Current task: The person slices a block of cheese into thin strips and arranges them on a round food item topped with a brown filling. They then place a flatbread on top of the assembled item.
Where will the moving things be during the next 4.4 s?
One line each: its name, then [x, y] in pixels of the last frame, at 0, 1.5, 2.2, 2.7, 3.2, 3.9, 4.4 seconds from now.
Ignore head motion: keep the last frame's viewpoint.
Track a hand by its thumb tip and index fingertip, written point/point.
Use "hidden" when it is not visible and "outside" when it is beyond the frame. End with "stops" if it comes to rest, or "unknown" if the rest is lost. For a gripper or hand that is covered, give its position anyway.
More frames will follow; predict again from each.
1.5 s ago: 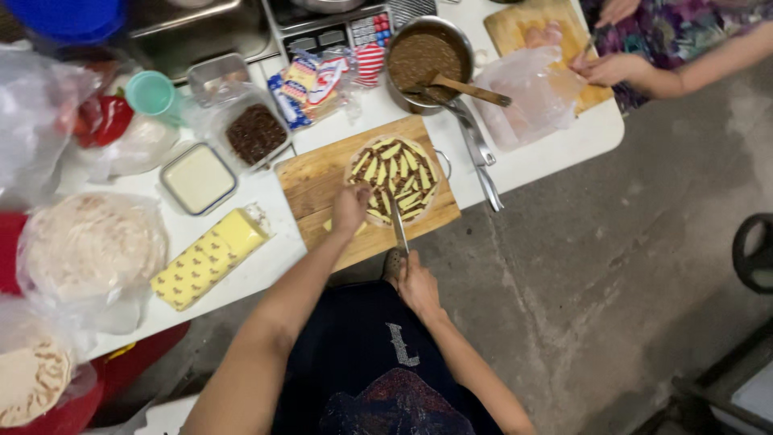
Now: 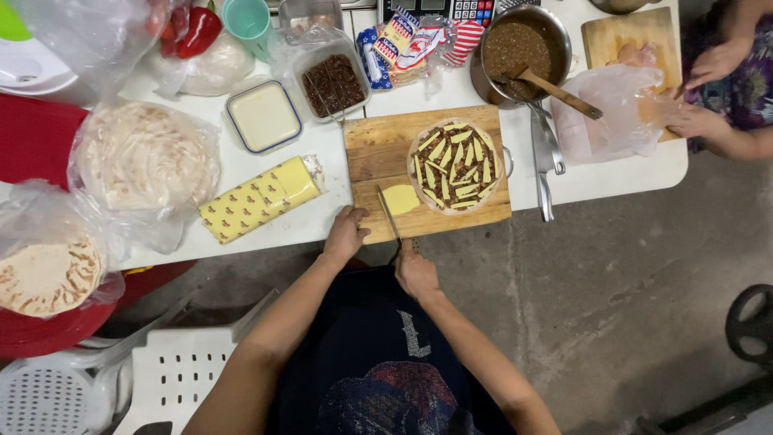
steel kitchen knife with dimpled blade: [391, 220] [492, 245] [427, 220] [392, 216] [392, 216] [409, 215] [461, 230]
thin cheese strip: [382, 203] [456, 154] hidden hidden hidden hidden hidden
thin cheese strip: hidden hidden hidden hidden [384, 203] [388, 189] [418, 147]
left hand: [367, 232]/[366, 215] [461, 161]/[465, 156] [379, 187]/[380, 182] [365, 236]/[367, 221] [363, 235]/[367, 222] [402, 195]/[401, 192] [418, 148]/[423, 146]
right hand: [399, 256]/[407, 248] [482, 274]/[483, 277] [434, 258]/[439, 252] [402, 253]/[408, 244] [401, 254]/[406, 243] [416, 250]/[422, 248] [457, 259]/[461, 260]

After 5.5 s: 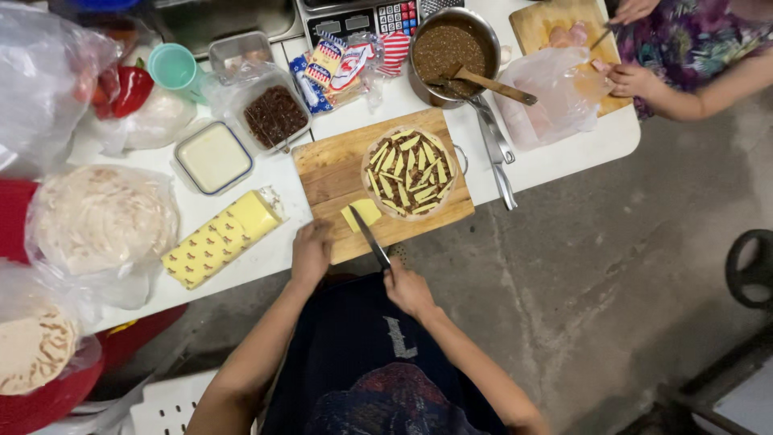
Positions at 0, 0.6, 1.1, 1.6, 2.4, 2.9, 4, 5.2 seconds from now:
steel kitchen knife with dimpled blade: [372, 239] [403, 253] [391, 242] [383, 237] [372, 219] [344, 182] [341, 163] [341, 163]
yellow cheese slice: [364, 214] [362, 215] [360, 216] [349, 221] [342, 222] stops
round browned flatbread: [34, 352] [34, 352] [34, 352] [34, 352] [34, 352] [34, 352] [34, 352] [54, 332]
left hand: [331, 241]/[331, 223] [358, 240]/[348, 205] [357, 231]/[348, 195] [349, 236]/[336, 201] [339, 265]/[328, 238] [319, 279]/[309, 257] [143, 307]/[139, 305] [66, 365]/[81, 352]
right hand: [388, 273]/[393, 268] [415, 286]/[421, 280] [401, 275]/[408, 266] [394, 272]/[401, 263] [380, 253]/[385, 245] [349, 213]/[351, 188] [328, 239]/[321, 225] [119, 346]/[118, 341]

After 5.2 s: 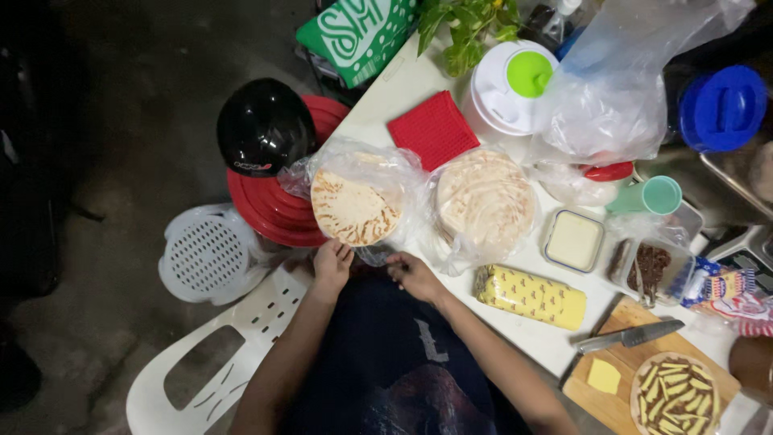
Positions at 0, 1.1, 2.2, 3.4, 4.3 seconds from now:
round browned flatbread: [355, 207] [355, 207] [374, 185] [669, 406] [638, 433]
left hand: [335, 230]/[339, 227] [318, 213]/[324, 209] [336, 197]/[332, 195] [475, 278]/[481, 271] [606, 384]/[603, 385]
right hand: [387, 268]/[384, 260] [388, 229]/[386, 222] [413, 199]/[407, 202] outside/[683, 428] outside

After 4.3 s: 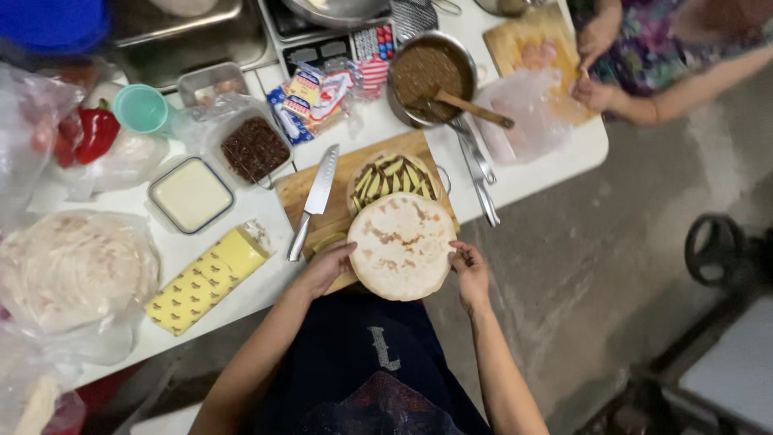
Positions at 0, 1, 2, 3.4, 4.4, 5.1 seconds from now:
round browned flatbread: [402, 247] [394, 200] [396, 194] [392, 184] [395, 190] [395, 195]
left hand: [354, 243]/[364, 239] [357, 220]/[346, 209] [381, 220]/[375, 195] [375, 209]/[357, 186] [381, 220]/[361, 192] [295, 289]/[282, 279]
right hand: [452, 254]/[451, 244] [430, 182]/[428, 163] [419, 220]/[401, 178] [422, 200]/[385, 158] [430, 200]/[405, 172] [372, 233]/[361, 220]

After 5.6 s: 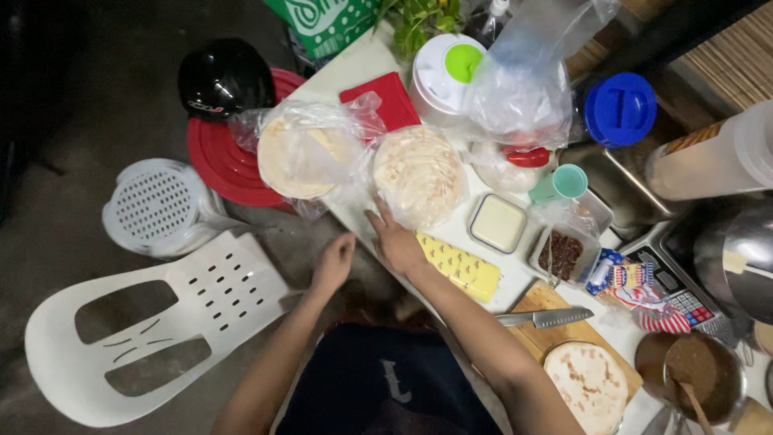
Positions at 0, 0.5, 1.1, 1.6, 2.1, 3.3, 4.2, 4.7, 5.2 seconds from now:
left hand: [355, 241]/[355, 232] [364, 205]/[360, 178] [384, 157]/[402, 130] [395, 139]/[417, 121] [423, 162]/[435, 161] [339, 171]/[342, 155] [390, 178]/[399, 164] [416, 159]/[428, 152] [441, 160]/[449, 161]
right hand: [376, 243]/[368, 211] [403, 235]/[406, 238] [425, 237]/[430, 232] [439, 227]/[447, 229] [404, 206]/[416, 192] [376, 209]/[383, 198] [447, 193]/[448, 192] [407, 191]/[417, 174] [398, 184]/[411, 173]

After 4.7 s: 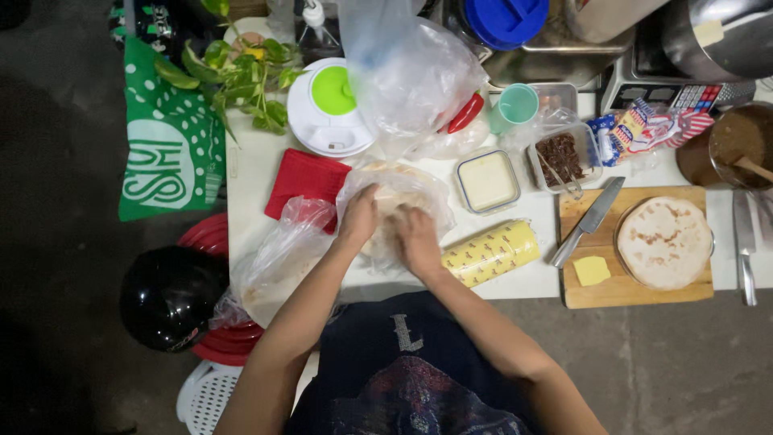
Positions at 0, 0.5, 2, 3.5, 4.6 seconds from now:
round browned flatbread: [664, 242] [664, 242] [664, 242] [661, 240] [645, 242]
left hand: [374, 198]/[378, 182] [394, 181]/[402, 174] [388, 236]/[387, 204] [597, 271]/[604, 244] [588, 274]/[583, 232]
right hand: [396, 235]/[389, 215] [380, 229]/[380, 208] [415, 250]/[406, 215] [636, 278]/[659, 255] [647, 271]/[651, 234]

